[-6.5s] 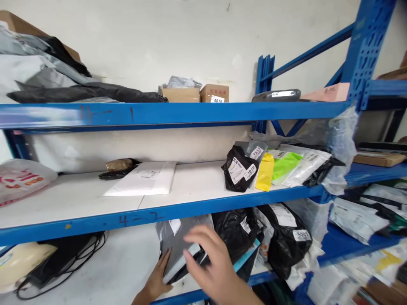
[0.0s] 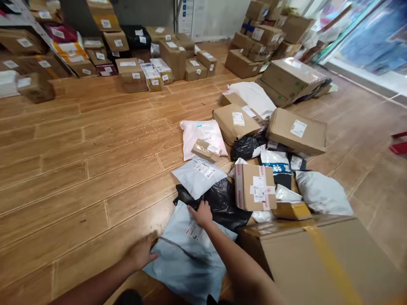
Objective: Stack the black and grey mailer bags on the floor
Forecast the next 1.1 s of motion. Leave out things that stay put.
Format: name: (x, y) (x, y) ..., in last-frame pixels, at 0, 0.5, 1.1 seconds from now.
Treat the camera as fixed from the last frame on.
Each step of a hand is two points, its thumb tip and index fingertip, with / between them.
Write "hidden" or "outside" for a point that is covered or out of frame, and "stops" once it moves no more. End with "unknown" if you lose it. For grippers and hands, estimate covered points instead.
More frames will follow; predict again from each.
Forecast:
large blue-grey mailer bag: (189, 252) (173, 264) (141, 236)
left hand: (156, 256)/(155, 235) (148, 248)/(147, 250) (122, 211)/(118, 204)
right hand: (192, 206)/(200, 203) (180, 230)/(181, 233) (216, 239)/(217, 228)

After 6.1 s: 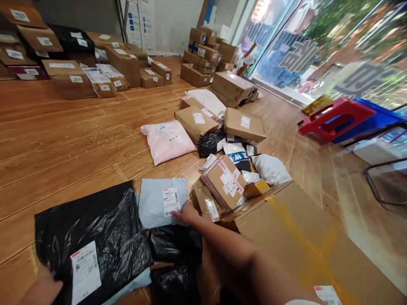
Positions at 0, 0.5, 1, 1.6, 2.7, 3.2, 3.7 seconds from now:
small light grey mailer bag: (162, 202) (123, 240) (106, 282) (105, 280) (130, 237) stops
small crumpled black mailer bag: (175, 284) (175, 284) (175, 284) outside (113, 274) outside outside
small narrow black mailer bag: (175, 243) (175, 243) (174, 238) (178, 236) (181, 240) (111, 250) (108, 247)
right hand: (174, 212)/(184, 201) (166, 218)/(160, 220) (181, 247)/(181, 219) outside/(171, 302) (185, 243)/(184, 226) (133, 271)/(127, 255) (108, 285)/(103, 278)

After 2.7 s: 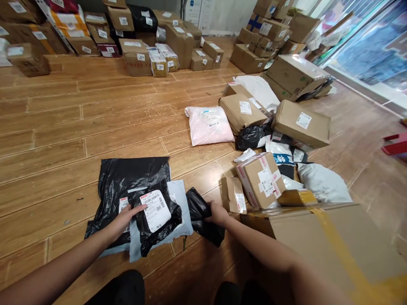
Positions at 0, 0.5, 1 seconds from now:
small crumpled black mailer bag: (156, 217) (153, 238) (153, 238)
small narrow black mailer bag: (205, 216) (156, 199) (155, 196)
left hand: (148, 203)/(145, 201) (152, 200)/(150, 193) (155, 201)/(148, 192)
right hand: (207, 220)/(208, 207) (169, 221)/(165, 208) (152, 223)/(149, 216)

